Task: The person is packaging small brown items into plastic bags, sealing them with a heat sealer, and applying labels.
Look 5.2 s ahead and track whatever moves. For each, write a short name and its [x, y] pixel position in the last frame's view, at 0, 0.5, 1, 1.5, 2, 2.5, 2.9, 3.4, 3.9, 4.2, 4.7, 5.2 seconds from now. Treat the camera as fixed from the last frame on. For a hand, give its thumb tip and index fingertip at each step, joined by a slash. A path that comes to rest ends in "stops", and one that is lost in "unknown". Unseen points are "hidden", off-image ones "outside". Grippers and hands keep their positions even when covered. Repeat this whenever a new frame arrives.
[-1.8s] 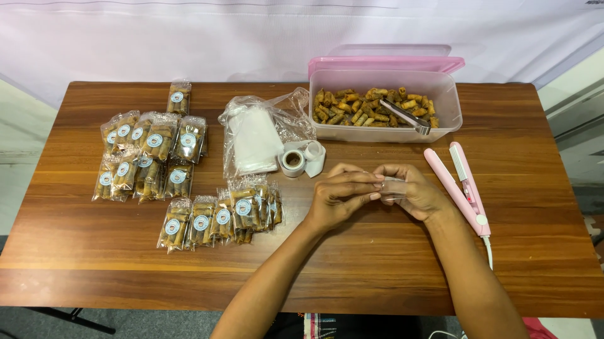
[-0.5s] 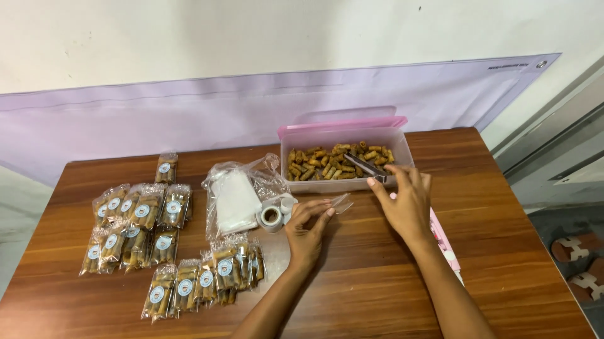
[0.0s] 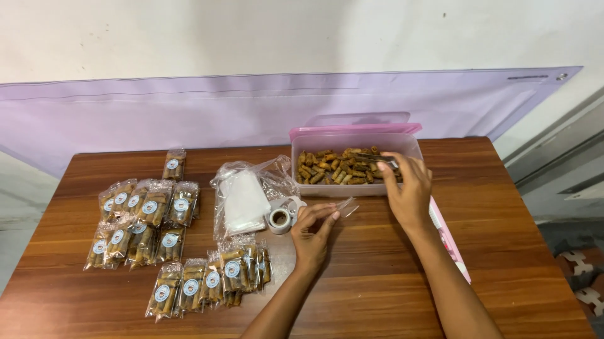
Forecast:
small clear plastic bag: [343, 209] [338, 207] [337, 205] [337, 204] [334, 203] [350, 219] [356, 229] [339, 214] [331, 209] [325, 208] [324, 210] [338, 215]
metal tongs: [377, 159] [366, 167] [365, 166] [363, 163] [398, 162] [411, 196] [416, 202] [391, 203] [382, 207] [376, 212] [385, 211] [391, 213]
small brown snack roll: hidden hidden hidden hidden [355, 170] [374, 219] [381, 229] [355, 224] [346, 221] [340, 218] stops
left hand: [340, 212]/[337, 208] [337, 209]/[333, 205] [335, 207]/[332, 204] [336, 205]/[332, 203] [330, 209]/[326, 204] [342, 224]/[340, 218] [349, 235]/[348, 228] [345, 228]/[329, 192] [342, 223]/[315, 186] [338, 219]/[315, 190] [334, 218]/[312, 190] [332, 214]/[332, 210]
right hand: [381, 166]/[385, 158] [372, 169]/[373, 163] [362, 168]/[358, 158] [362, 168]/[356, 160] [420, 151]/[412, 150] [427, 181]/[416, 178] [429, 186]/[419, 186] [402, 191]/[393, 187] [391, 204]/[386, 197] [384, 217]/[380, 208] [405, 213]/[402, 204] [409, 216]/[406, 206]

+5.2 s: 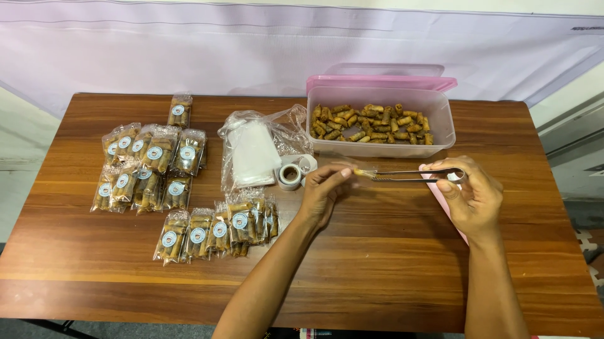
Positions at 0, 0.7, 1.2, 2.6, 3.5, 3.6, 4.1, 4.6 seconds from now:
small clear plastic bag: [357, 174] [357, 177] [357, 187] [365, 168] [351, 164] [353, 162] [342, 158] [339, 155]
metal tongs: [415, 175] [389, 176] [383, 180] [398, 166] [417, 157] [425, 152] [373, 125] [349, 121]
small brown snack roll: [361, 173] [345, 185] [339, 194] [352, 175] hidden hidden hidden hidden
left hand: [350, 173]/[350, 169] [355, 169]/[354, 164] [330, 167]/[345, 156] [346, 166]/[345, 162] [351, 169]/[345, 160] [349, 169]/[344, 160] [341, 162]/[337, 158] [338, 159]/[333, 154]
right hand: [440, 179]/[436, 168] [414, 174]/[407, 163] [412, 169]/[404, 161] [428, 162]/[422, 154] [452, 160]/[442, 149] [459, 155]/[448, 146] [380, 127]/[379, 117] [356, 124]/[356, 115]

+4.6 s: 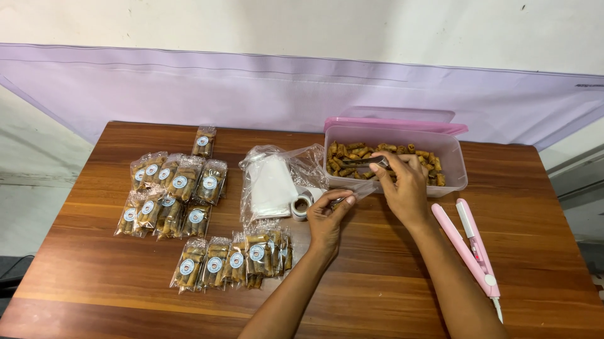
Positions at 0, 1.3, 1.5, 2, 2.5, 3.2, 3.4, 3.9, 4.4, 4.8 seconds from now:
small clear plastic bag: [356, 193] [373, 205] [374, 206] [379, 208] [382, 208] [377, 207] [369, 203] [364, 204] stops
metal tongs: [366, 162] [437, 198] [431, 200] [424, 199] [420, 202] [430, 200] [434, 198] [407, 177] [360, 168] [369, 154]
small brown snack roll: hidden [358, 211] [360, 213] [366, 213] [370, 216] [367, 213] [359, 209] [353, 211] stops
small brown snack roll: hidden [385, 203] [379, 205] [367, 205] [364, 209] [359, 208] [350, 204] [345, 205] [342, 205] [340, 206]
left hand: [355, 197]/[350, 192] [372, 219]/[365, 197] [374, 220]/[368, 198] [366, 209]/[368, 196] [373, 213]/[372, 198] [371, 209]/[366, 198] [359, 207]/[356, 199] [354, 207]/[353, 199] stops
right hand: [373, 165]/[373, 156] [466, 194]/[458, 192] [458, 196]/[452, 194] [458, 205]/[454, 192] [452, 202]/[448, 192] [450, 199]/[455, 193] [453, 197]/[458, 195] [418, 175]/[428, 164] [358, 169]/[364, 160] [375, 153]/[386, 150]

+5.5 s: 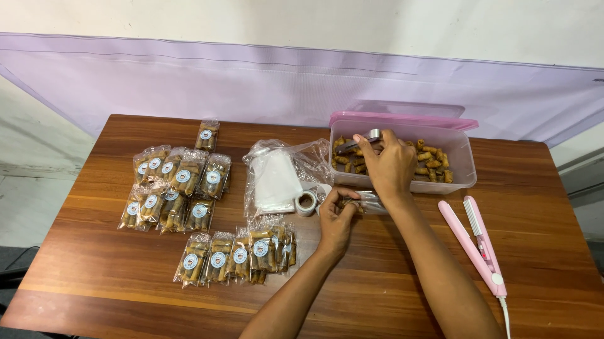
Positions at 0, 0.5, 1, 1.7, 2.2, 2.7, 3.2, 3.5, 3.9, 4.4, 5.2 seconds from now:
small clear plastic bag: [365, 202] [365, 203] [369, 202] [365, 203] [374, 211] [383, 222] [383, 211] [374, 201] [364, 193] [366, 197] [379, 201]
metal tongs: [359, 142] [352, 142] [357, 146] [434, 172] [440, 216] [440, 216] [435, 201] [437, 197] [421, 196] [421, 191] [418, 195]
small brown snack roll: hidden hidden hidden [388, 171] [396, 228] [398, 228] [385, 205] [377, 195] [364, 184] [348, 191] [363, 195]
left hand: [358, 205]/[359, 196] [359, 205]/[359, 196] [360, 205]/[362, 196] [349, 201]/[352, 194] [358, 203]/[361, 192] [377, 215]/[376, 202] [376, 214]/[368, 194] [358, 198]/[355, 182] [350, 190]/[349, 176] [351, 194]/[346, 179] [360, 198]/[359, 178]
right hand: [354, 139]/[377, 140] [342, 140]/[365, 145] [356, 142]/[361, 149] [451, 165]/[449, 167] [452, 204]/[450, 207] [447, 206]/[446, 208] [447, 205]/[450, 197] [449, 203]/[455, 197] [432, 204]/[436, 195] [446, 198]/[447, 187] [437, 198]/[436, 188]

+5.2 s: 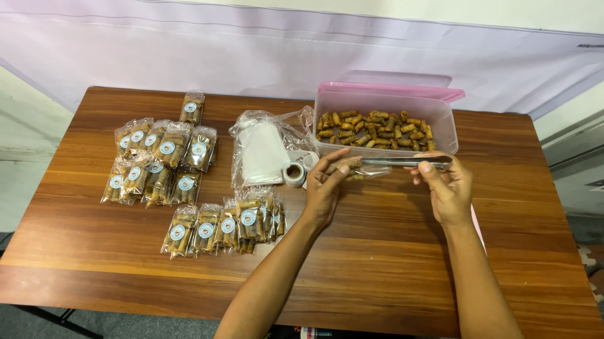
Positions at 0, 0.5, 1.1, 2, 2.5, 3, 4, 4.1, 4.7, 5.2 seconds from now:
metal tongs: [404, 162] [403, 167] [398, 166] [396, 167] [399, 169] [460, 148] [427, 138] [412, 145] [407, 141] [398, 131]
right hand: [422, 164]/[421, 154] [420, 168]/[421, 160] [410, 163]/[412, 159] [409, 168]/[409, 164] [410, 169]/[412, 165] [470, 154]/[471, 149] [431, 139]/[436, 135] [416, 149]/[422, 143] [404, 141]/[411, 138] [389, 135]/[396, 126]

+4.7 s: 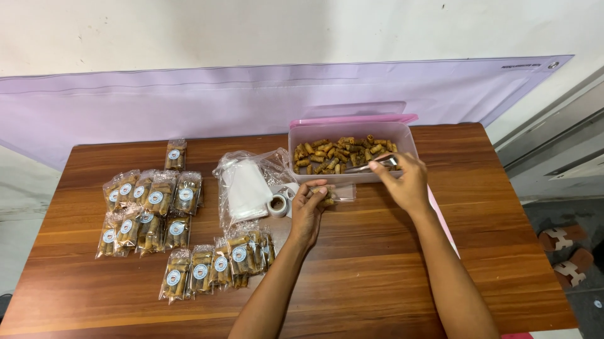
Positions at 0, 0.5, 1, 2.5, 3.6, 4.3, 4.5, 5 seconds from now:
metal tongs: [372, 166] [361, 159] [347, 160] [333, 156] [385, 183] [377, 194] [372, 195] [368, 196]
small brown snack roll: hidden hidden hidden hidden [347, 172] [339, 194] [335, 194] [332, 195]
right hand: [369, 166]/[375, 162] [354, 164]/[358, 155] [346, 167]/[344, 157] [328, 160]/[328, 149] [399, 181]/[400, 188] [384, 188]/[387, 191] [378, 192]/[383, 189] [375, 192]/[379, 185]

